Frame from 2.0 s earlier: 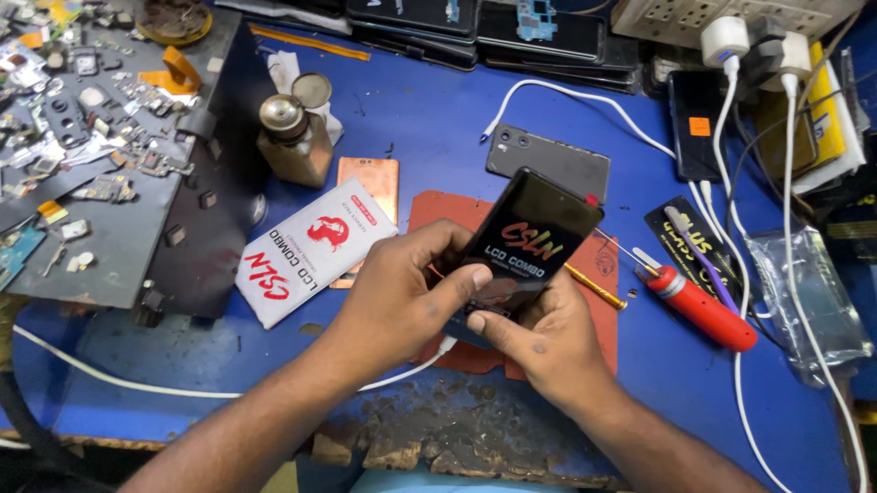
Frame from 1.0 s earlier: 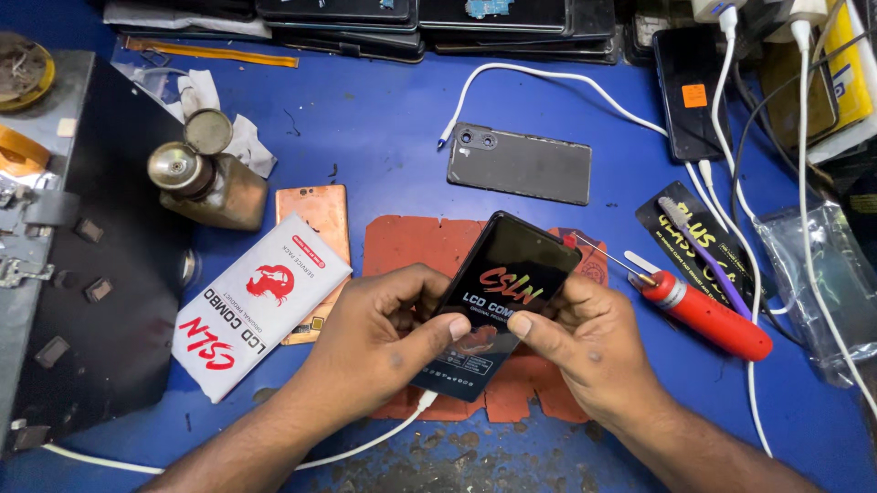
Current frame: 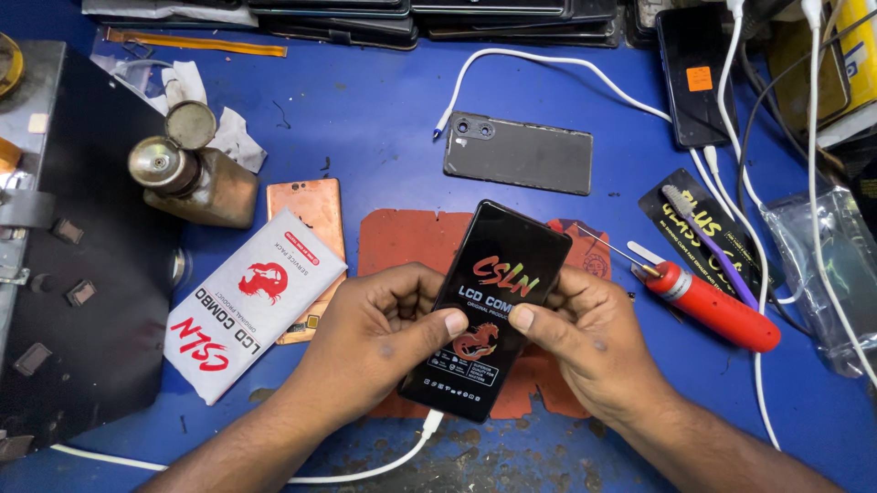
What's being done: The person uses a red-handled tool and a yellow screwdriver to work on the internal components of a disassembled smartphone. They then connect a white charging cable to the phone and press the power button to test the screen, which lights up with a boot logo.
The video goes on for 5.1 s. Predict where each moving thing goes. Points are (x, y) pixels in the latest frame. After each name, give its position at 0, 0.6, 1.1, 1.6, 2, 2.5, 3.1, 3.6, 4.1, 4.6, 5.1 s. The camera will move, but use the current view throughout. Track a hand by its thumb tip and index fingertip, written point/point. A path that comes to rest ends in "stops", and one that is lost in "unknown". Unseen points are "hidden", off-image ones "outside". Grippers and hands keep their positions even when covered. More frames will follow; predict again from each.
black smartphone with CSLN screen film: (488, 310) (490, 307) (486, 325) (484, 325) (488, 301) (493, 296) (507, 272) (498, 275) (515, 269) (519, 268) (547, 262)
left hand: (458, 324)/(465, 312) (458, 319)/(462, 313) (459, 308)/(473, 310) (462, 307)/(478, 306) (456, 311)/(463, 298) (459, 308)/(463, 292) (462, 324)/(460, 319) (461, 319)/(459, 317) (467, 334)/(465, 324) (468, 331)/(458, 334) (468, 336)/(463, 328)
right hand: (522, 312)/(502, 285) (519, 314)/(506, 278) (507, 333)/(501, 303) (509, 330)/(503, 314) (513, 307)/(500, 281) (494, 331)/(481, 300) (510, 309)/(503, 288) (502, 314)/(493, 290) (502, 320)/(500, 286) (502, 321)/(497, 286) (514, 315)/(512, 287)

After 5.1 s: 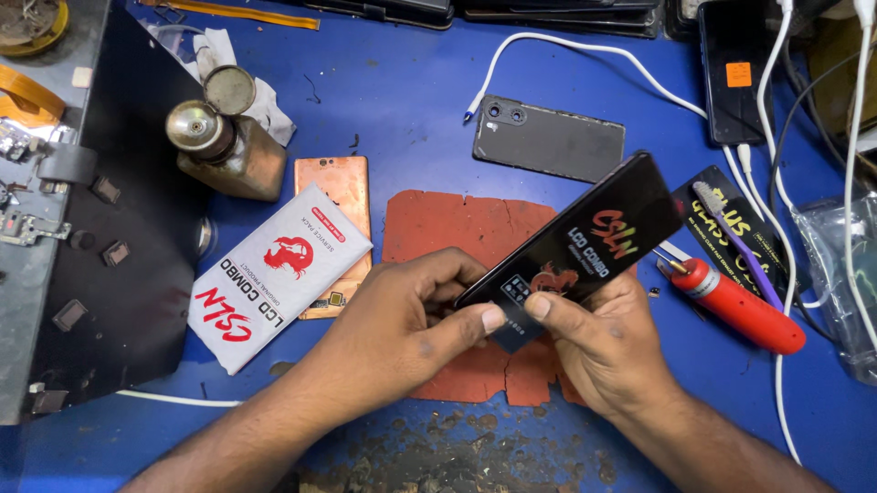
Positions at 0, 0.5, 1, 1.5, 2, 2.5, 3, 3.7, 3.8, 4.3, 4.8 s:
black smartphone with CSLN screen film: (575, 252) (592, 283) (605, 246) (649, 219) (599, 233) (607, 236) (601, 239) (556, 253) (548, 251) (525, 238) (492, 238)
white charging cable: (226, 403) (249, 392) (279, 370) (276, 359) (277, 357) (277, 377) (272, 381) (216, 424) (224, 434) (351, 406) (351, 406)
left hand: (492, 321)/(486, 313) (477, 325)/(477, 299) (491, 313)/(468, 319) (486, 310)/(475, 305) (499, 314)/(495, 305) (493, 320)/(485, 264) (496, 332)/(494, 256) (499, 332)/(491, 249) (509, 335)/(489, 222) (515, 353)/(502, 236) (463, 320)/(515, 258)
right hand: (537, 304)/(536, 276) (543, 313)/(558, 283) (566, 283)/(571, 237) (616, 248)/(610, 218) (580, 260)/(564, 239) (571, 278)/(571, 248) (564, 287)/(564, 261) (524, 300)/(519, 271) (522, 299)/(518, 266) (528, 334)/(512, 256) (549, 295)/(541, 245)

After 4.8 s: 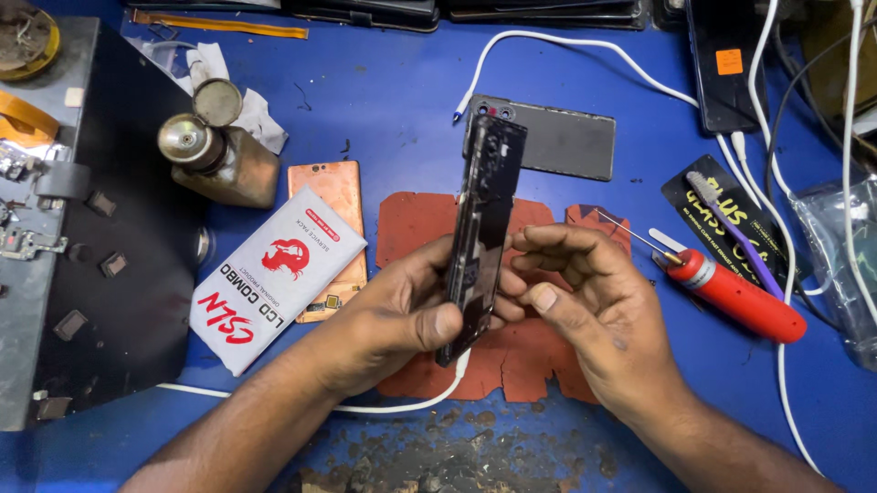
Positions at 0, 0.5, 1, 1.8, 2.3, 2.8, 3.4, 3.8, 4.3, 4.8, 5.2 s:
black smartphone with CSLN screen film: (481, 236) (458, 218) (435, 208) (442, 210) (480, 205) (522, 225) (533, 237) (531, 237) (543, 230) (557, 231) (553, 227)
left hand: (451, 318)/(508, 255) (410, 278)/(495, 239) (392, 275)/(483, 227) (415, 303)/(481, 218) (504, 319)/(457, 202) (508, 315)/(441, 198) (476, 294)/(480, 273) (479, 293)/(486, 269) (490, 317)/(502, 269) (487, 309)/(497, 265) (480, 299)/(491, 264)
right hand: (542, 291)/(534, 241) (542, 295)/(533, 258) (512, 334)/(490, 303) (511, 348)/(474, 299) (511, 328)/(494, 277) (515, 297)/(508, 253) (527, 287)/(519, 253) (524, 287)/(517, 251) (543, 271)/(533, 242) (549, 272)/(541, 247) (538, 282)/(538, 246)

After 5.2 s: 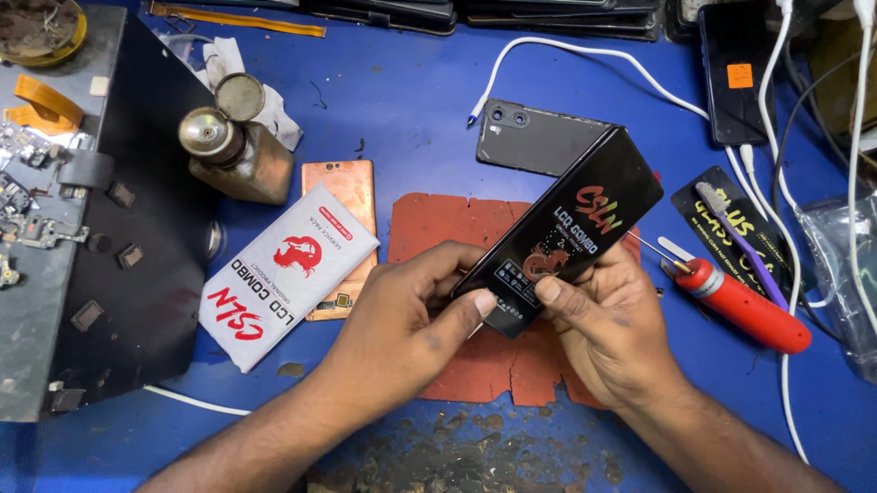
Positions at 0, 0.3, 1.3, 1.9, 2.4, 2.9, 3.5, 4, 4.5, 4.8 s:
black smartphone with CSLN screen film: (565, 233) (576, 240) (544, 293) (541, 300) (548, 302) (547, 297) (544, 297) (542, 299) (540, 300) (526, 306)
left hand: (492, 302)/(502, 268) (498, 320)/(499, 295) (491, 332)/(519, 297) (474, 352)/(515, 276) (469, 351)/(524, 279) (466, 349)/(530, 282) (472, 347)/(530, 282) (488, 326)/(528, 275) (487, 334)/(528, 279) (480, 325)/(490, 315)
right hand: (548, 287)/(548, 251) (545, 291)/(547, 257) (551, 335)/(529, 285) (558, 353)/(530, 289) (569, 359)/(546, 284) (569, 350)/(539, 297) (560, 354)/(530, 299) (555, 355)/(528, 302) (553, 334)/(528, 304) (556, 323)/(515, 305)

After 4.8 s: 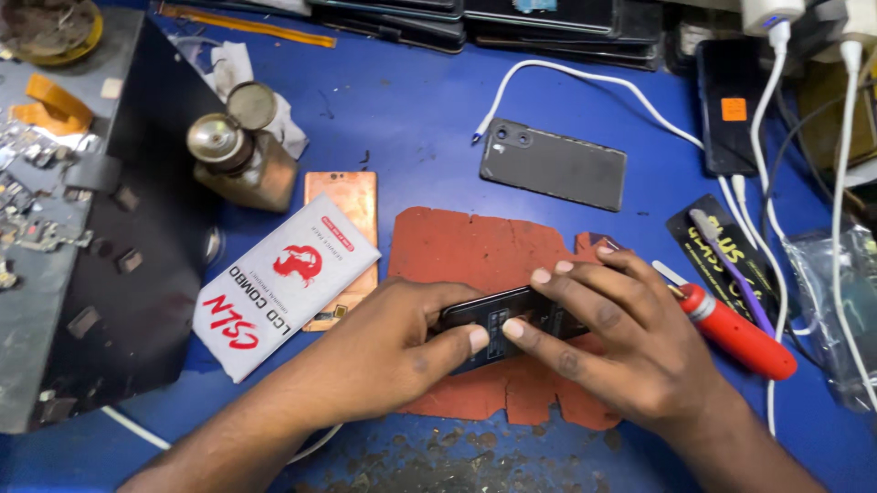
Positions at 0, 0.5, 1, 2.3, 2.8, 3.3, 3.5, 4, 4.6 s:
black smartphone with CSLN screen film: (523, 323) (541, 316) (535, 312) (544, 245) (496, 274) (462, 248) (464, 249) (445, 267) (444, 277)
white charging cable: (299, 456) (299, 456) (299, 456) (299, 456) (299, 456) (385, 417) (389, 414) (351, 416) (351, 416)
left hand: (478, 341)/(487, 331) (470, 344)/(470, 335) (449, 348)/(492, 301) (476, 289)/(499, 275) (486, 312)/(496, 279) (464, 286)/(471, 254) (466, 287)/(476, 258) (444, 250)/(452, 229) (446, 262)/(454, 238)
right hand: (553, 342)/(514, 322) (573, 324)/(601, 239) (579, 325)/(586, 296) (530, 305)/(516, 288) (503, 344)/(490, 303) (471, 356)/(490, 354) (474, 355)/(490, 353) (485, 357)/(485, 319) (493, 353)/(504, 273)

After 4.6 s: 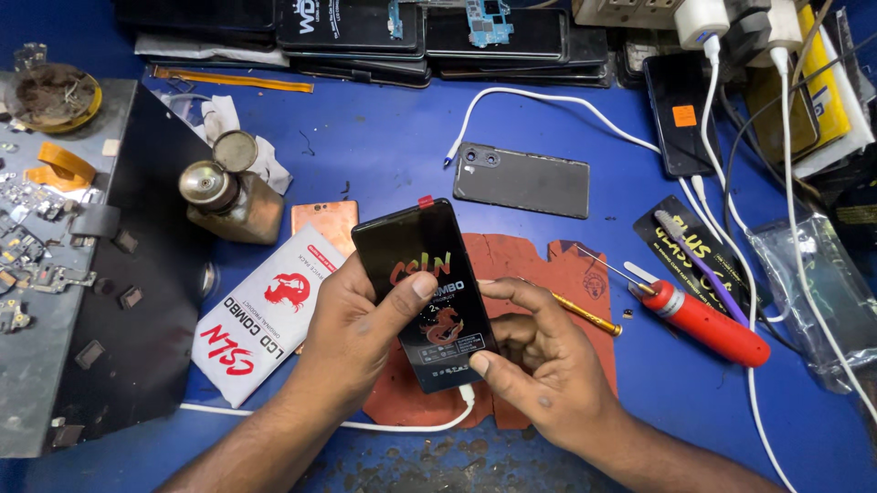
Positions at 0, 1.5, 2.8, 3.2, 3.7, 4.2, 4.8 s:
black smartphone with CSLN screen film: (426, 294) (449, 303) (441, 304) stops
left hand: (424, 281)/(433, 257) (437, 286)/(451, 259) (433, 280)/(446, 266) (431, 275)/(444, 260) stops
right hand: (480, 365)/(484, 287) (502, 356)/(510, 292) (496, 356)/(499, 293) (492, 354)/(495, 293) stops

